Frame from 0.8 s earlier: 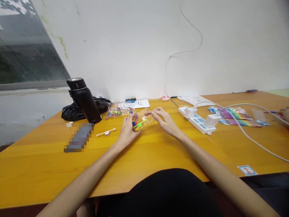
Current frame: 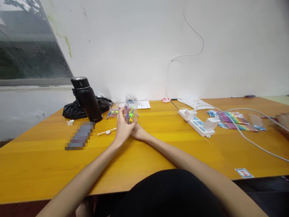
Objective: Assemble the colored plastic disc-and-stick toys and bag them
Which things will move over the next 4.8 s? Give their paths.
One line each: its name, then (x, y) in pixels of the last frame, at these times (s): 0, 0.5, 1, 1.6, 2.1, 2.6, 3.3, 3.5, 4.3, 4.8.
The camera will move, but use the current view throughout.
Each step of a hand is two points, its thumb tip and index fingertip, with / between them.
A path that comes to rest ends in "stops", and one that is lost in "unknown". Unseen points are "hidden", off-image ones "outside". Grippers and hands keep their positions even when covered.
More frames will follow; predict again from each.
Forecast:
clear plastic zip bag: (131, 109) (132, 110) (134, 112) (141, 120) (142, 120) (143, 122) (142, 121) (140, 119) (143, 126) (146, 132)
green disc-and-stick toy: (131, 115) (132, 116) (133, 117) (137, 125) (138, 125) (139, 126) (139, 125) (137, 123) (146, 126) (147, 132)
white disc-and-stick toy: (108, 132) (108, 132) (130, 123) (160, 110) (153, 116) (145, 119) (136, 124) (134, 121) (140, 129) (145, 137)
left hand: (135, 119)/(128, 107) (135, 120)/(128, 106) (135, 121)/(129, 107) (135, 128)/(136, 116) (135, 129)/(138, 116) (137, 130)/(139, 117) (138, 130)/(139, 116) (138, 127)/(136, 115) (146, 129)/(141, 122) (143, 121)/(144, 120)

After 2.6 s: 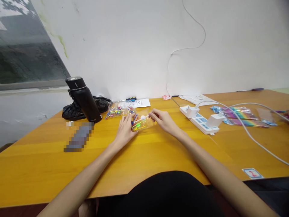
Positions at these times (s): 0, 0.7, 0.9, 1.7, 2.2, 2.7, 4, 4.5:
clear plastic zip bag: (142, 121) (141, 120) (138, 118) (141, 125) (144, 131) (140, 135) (142, 131) (136, 122)
green disc-and-stick toy: (138, 125) (138, 124) (136, 123) (145, 125) (145, 132) (143, 135) (144, 131) (136, 119)
white disc-and-stick toy: (143, 118) (135, 123) (133, 120) (138, 129) (144, 137) (141, 140) (143, 135) hidden
left hand: (136, 130)/(138, 116) (137, 129)/(138, 115) (137, 127)/(135, 114) (145, 128)/(140, 121) (141, 120)/(142, 119) (138, 117)/(137, 116) (144, 125)/(144, 118) (139, 119)/(138, 115)
right hand: (149, 114)/(150, 119) (149, 115)/(143, 112) (149, 115)/(144, 114) (150, 117)/(149, 115) (152, 112)/(150, 110) (148, 118)/(147, 113) (150, 113)/(148, 112) (142, 124)/(141, 119)

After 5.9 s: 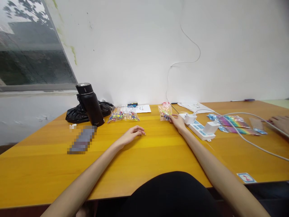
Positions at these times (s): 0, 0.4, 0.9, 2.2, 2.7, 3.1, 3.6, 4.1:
clear plastic zip bag: (131, 115) (131, 115) (131, 115) (131, 120) (138, 124) (140, 125) (136, 123) (128, 119)
left hand: (142, 132)/(144, 131) (142, 132)/(144, 131) (143, 133)/(144, 132) (133, 122)/(130, 120) (135, 126)/(130, 122) (137, 124)/(135, 119) (128, 118)/(130, 116) (115, 115)/(118, 112)
right hand: (169, 115)/(171, 115) (169, 116)/(172, 111) (157, 123)/(155, 124) (152, 129)/(148, 130) (155, 124)/(152, 123) (152, 128)/(147, 126) (154, 134)/(151, 133) (156, 138)/(151, 136)

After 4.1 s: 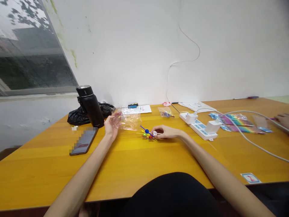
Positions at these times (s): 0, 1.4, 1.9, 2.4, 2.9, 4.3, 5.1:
clear plastic zip bag: (128, 120) (118, 129) stops
white plastic stick: hidden hidden hidden (156, 122) (148, 129) (146, 134) (143, 128)
white plastic disc: (154, 133) hidden hidden hidden (147, 130) hidden hidden
blue disc-and-stick toy: (147, 131) (146, 136) (138, 138) (142, 145) stops
green disc-and-stick toy: (145, 135) hidden (141, 146) (141, 151) stops
yellow disc-and-stick toy: (148, 135) (148, 138) (147, 142) (149, 145) stops
red disc-and-stick toy: (151, 136) (153, 141) (152, 151) stops
black disc-and-stick toy: hidden (158, 138) (160, 148) stops
left hand: (115, 117)/(118, 113) (146, 139)/(150, 135) (146, 140)/(149, 137) (145, 135)/(148, 134) (146, 132)/(147, 127) (150, 137)/(148, 139) (146, 129)/(148, 134)
right hand: (156, 138)/(151, 136) (150, 135)/(150, 134) (150, 136)/(149, 137) (156, 122)/(155, 122) (146, 128)/(146, 128) (150, 137)/(150, 138) (146, 130)/(144, 131)

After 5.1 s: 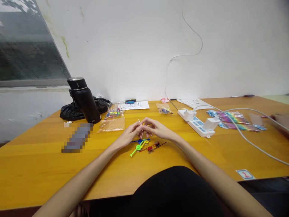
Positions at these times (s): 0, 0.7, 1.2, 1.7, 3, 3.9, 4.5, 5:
white plastic stick: (141, 124) (142, 128) (142, 127) (141, 124) (141, 118) (145, 120) (143, 117) (143, 117)
white plastic disc: hidden hidden (139, 125) (136, 123) (131, 119) hidden hidden (137, 130)
left hand: (143, 126)/(145, 131) (146, 134)/(143, 134) (144, 129)/(141, 130) (140, 124)/(138, 127) (136, 118)/(134, 122) (142, 129)/(142, 131) (142, 130)/(142, 131) (141, 129)/(141, 127)
right hand: (143, 127)/(141, 128) (145, 133)/(145, 134) (145, 129)/(143, 131) (144, 124)/(143, 124) (149, 118)/(149, 121) (152, 118)/(153, 120) (151, 116)/(150, 117) (151, 119)/(150, 119)

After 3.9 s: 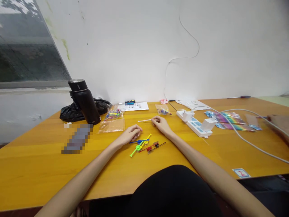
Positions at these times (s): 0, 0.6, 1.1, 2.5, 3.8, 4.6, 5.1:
white plastic disc: hidden hidden (136, 130) (142, 126) (146, 123) (167, 122) (167, 122)
blue disc-and-stick toy: (139, 142) (139, 142) (139, 142) (139, 142) (139, 142) (145, 141) (143, 139)
left hand: (142, 130)/(142, 131) (141, 130)/(142, 131) (141, 130)/(140, 128) (142, 128)/(145, 127) (142, 129)/(143, 129) (146, 142)/(145, 139) (147, 141)/(145, 140)
right hand: (151, 119)/(152, 121) (150, 117)/(150, 118) (151, 120)/(149, 120) (142, 128)/(142, 127) (145, 124)/(147, 122) (168, 123)/(170, 121) (152, 125)/(154, 129)

